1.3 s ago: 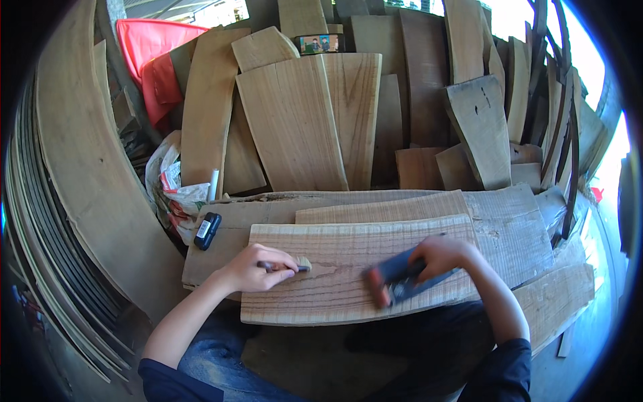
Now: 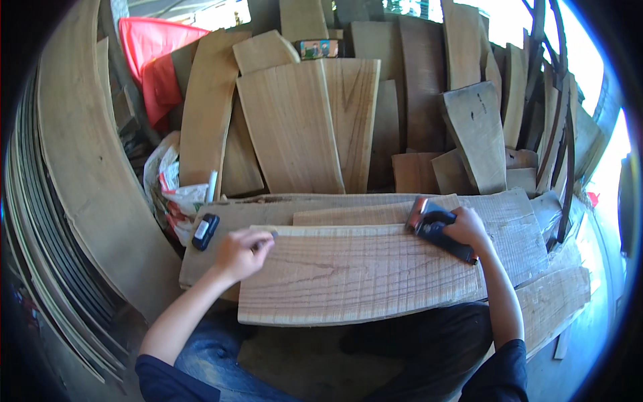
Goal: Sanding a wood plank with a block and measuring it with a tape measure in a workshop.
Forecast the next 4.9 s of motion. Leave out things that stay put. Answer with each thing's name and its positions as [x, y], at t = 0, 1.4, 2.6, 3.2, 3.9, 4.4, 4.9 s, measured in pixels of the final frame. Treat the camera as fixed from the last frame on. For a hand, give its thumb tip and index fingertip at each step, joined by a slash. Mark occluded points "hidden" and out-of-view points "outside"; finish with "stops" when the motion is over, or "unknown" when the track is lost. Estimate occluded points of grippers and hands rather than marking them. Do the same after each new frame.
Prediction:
black hand sanding block with orange clamps: [440, 231] [373, 296] [430, 247] [372, 299] [373, 297] [438, 220] [410, 253]
paintbrush with wooden handle: [263, 240] [295, 293] [279, 291] [299, 320] [292, 277] [315, 276] [342, 289]
left hand: [271, 243]/[269, 240] [304, 298]/[306, 294] [281, 297]/[289, 292] [299, 325]/[306, 323] [297, 286]/[299, 283] [319, 279]/[316, 281] [332, 296]/[329, 291]
right hand: [444, 229]/[447, 221] [392, 296]/[392, 287] [437, 252]/[436, 241] [391, 297]/[388, 288] [390, 299]/[395, 287] [429, 236]/[429, 226] [425, 257]/[426, 249]

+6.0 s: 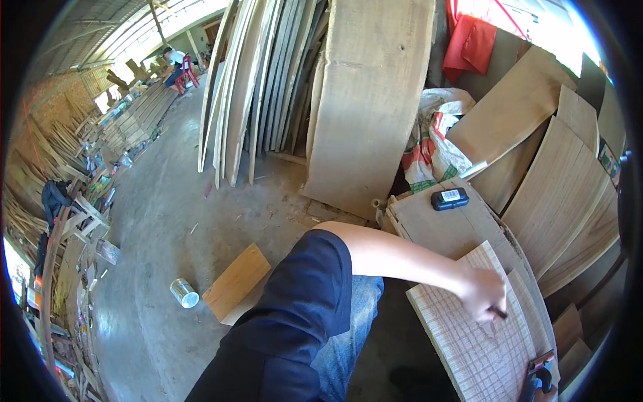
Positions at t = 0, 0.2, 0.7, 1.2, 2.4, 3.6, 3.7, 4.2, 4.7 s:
black hand sanding block with orange clamps: [540, 378] [518, 381] [531, 388] [450, 369] [533, 378] [533, 374] [533, 373] [533, 375] [456, 382]
paintbrush with wooden handle: [498, 313] [497, 322] [478, 339] [489, 296] [526, 318] [480, 386] [494, 372] [488, 388] [522, 301]
left hand: [485, 317]/[481, 314] [487, 330]/[483, 329] [465, 349]/[468, 349] [480, 309]/[483, 309] [519, 334]/[523, 334] [481, 382]/[485, 383] [494, 371]/[497, 371] [480, 391]/[483, 390] [536, 302]/[523, 298]
right hand: [540, 386]/[544, 387] [519, 385]/[525, 380] [538, 389]/[546, 382] [450, 386]/[456, 374] [539, 380]/[543, 380] [538, 374]/[540, 371] [538, 374]/[541, 371] [537, 375]/[540, 372] [448, 389]/[455, 377]

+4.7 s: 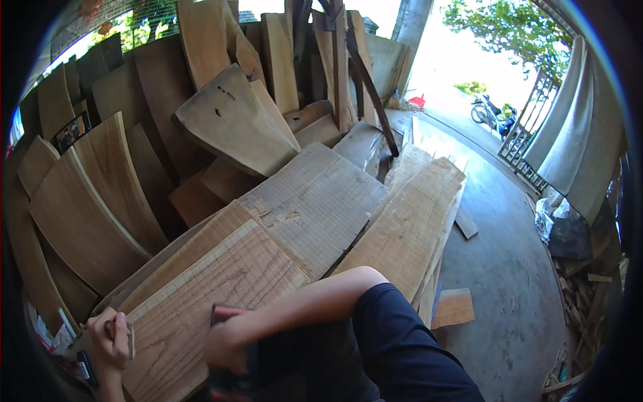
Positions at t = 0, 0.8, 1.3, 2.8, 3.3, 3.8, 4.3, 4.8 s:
black hand sanding block with orange clamps: [232, 354] [201, 305] [216, 295] [223, 348] [194, 334] [203, 362] [245, 356] [273, 360]
paintbrush with wooden handle: [121, 335] [139, 357] [135, 361] hidden [185, 263] [160, 345] [224, 306] [260, 272]
pale-edged plank with reddish grain: [206, 307] [206, 307] [206, 307] [237, 281] [288, 261] [283, 261] [308, 237] [424, 180]
left hand: [119, 314]/[120, 331] [143, 360]/[138, 360] [139, 361]/[136, 362] [138, 312]/[135, 321] [194, 265]/[181, 257] [167, 342]/[167, 340] [235, 304]/[230, 304] [257, 270]/[267, 254]
right hand: [239, 362]/[228, 354] [219, 328]/[213, 317] [221, 290]/[213, 280] outside/[205, 391] [183, 399]/[171, 394] outside [268, 399]/[258, 401] [291, 395]/[283, 398]

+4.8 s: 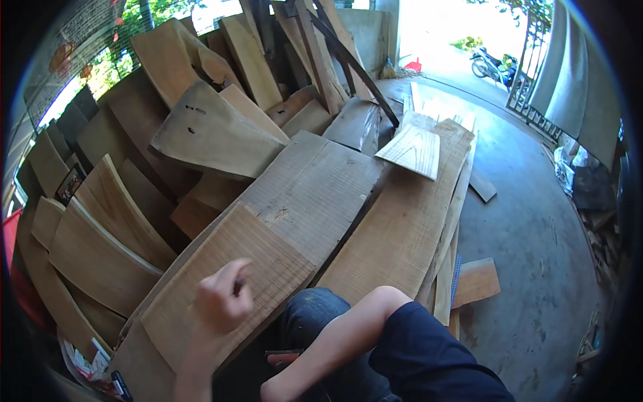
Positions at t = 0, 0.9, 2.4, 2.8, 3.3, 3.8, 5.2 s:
black hand sanding block with orange clamps: [284, 362] [275, 369] [188, 344] [186, 366] stops
paintbrush with wooden handle: [239, 284] [179, 372] [137, 377] [125, 378] [122, 391] [151, 378] [145, 367]
tan rough-sawn plank: [229, 281] [240, 279] [365, 224] stops
short orange-brown live-edge board: [196, 214] [196, 214] [196, 214] [196, 214] [204, 216] [204, 221] [160, 216]
left hand: [236, 283]/[242, 266] [170, 314]/[166, 319] [181, 358]/[170, 352] [160, 359]/[154, 353] [165, 381]/[161, 376] [171, 380]/[174, 375] [157, 365]/[155, 358]
right hand: [302, 395]/[296, 398] outside/[286, 401] [202, 324]/[196, 315] [200, 252]/[212, 244] [169, 221]/[172, 210] [162, 222]/[171, 217] [114, 194]/[122, 200]

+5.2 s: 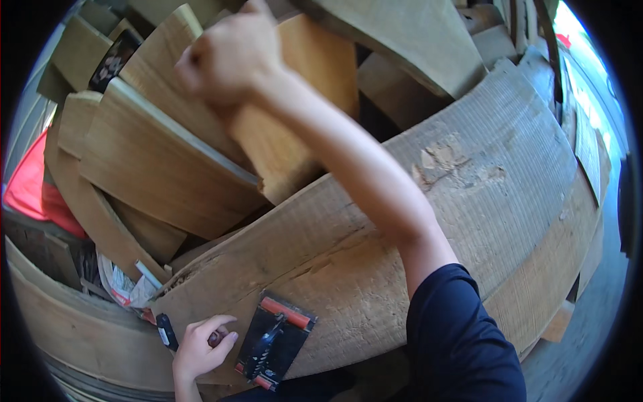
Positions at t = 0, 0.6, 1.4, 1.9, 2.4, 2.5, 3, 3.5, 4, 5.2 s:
black hand sanding block with orange clamps: [274, 341] [274, 341] [274, 341] [274, 341] [274, 336] [269, 335] [232, 308] [196, 329] stops
paintbrush with wooden handle: [215, 338] [204, 335] [200, 338] [229, 327] [196, 343] [190, 345] [173, 341] [198, 338] [285, 365] [282, 327]
short orange-brown live-edge board: [296, 106] [255, 94] outside [412, 311] [413, 281] [415, 282] [383, 309] [383, 295] [391, 313] [379, 317]
left hand: [234, 337]/[232, 323] [221, 330]/[219, 321] [292, 356]/[259, 320] [246, 335]/[258, 322] [277, 345]/[258, 326] [266, 343]/[255, 325] [224, 300]/[212, 275] [187, 307]/[206, 308] [283, 360]/[285, 352] [287, 327]/[286, 324]
right hand: [193, 57]/[214, 68] outside unknown

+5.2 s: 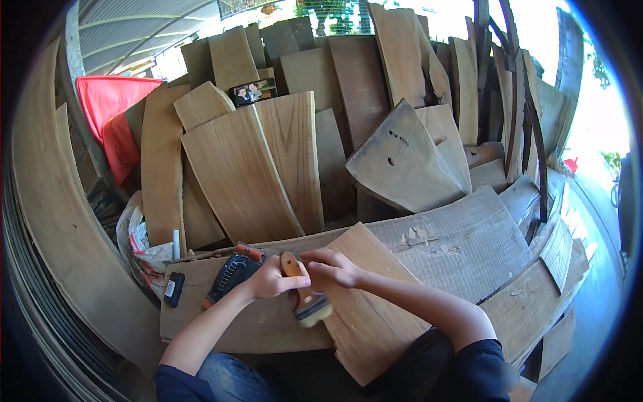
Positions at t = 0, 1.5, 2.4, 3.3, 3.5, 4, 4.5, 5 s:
paintbrush with wooden handle: [305, 291] [352, 304] [311, 267] [358, 299] [365, 292] [334, 266] [351, 302] [355, 312]
left hand: [311, 290]/[308, 292] [349, 315]/[355, 307] [318, 273]/[320, 265] [350, 305]/[346, 295] [357, 302]/[351, 299] [331, 275]/[341, 265] [355, 317]/[366, 310] [347, 313]/[356, 308]
right hand: [314, 265]/[309, 256] [351, 248]/[348, 232] [349, 247]/[347, 232] [339, 260]/[343, 229] [339, 260]/[344, 230] [340, 258]/[344, 231] [340, 251]/[341, 231] [342, 250]/[342, 231]

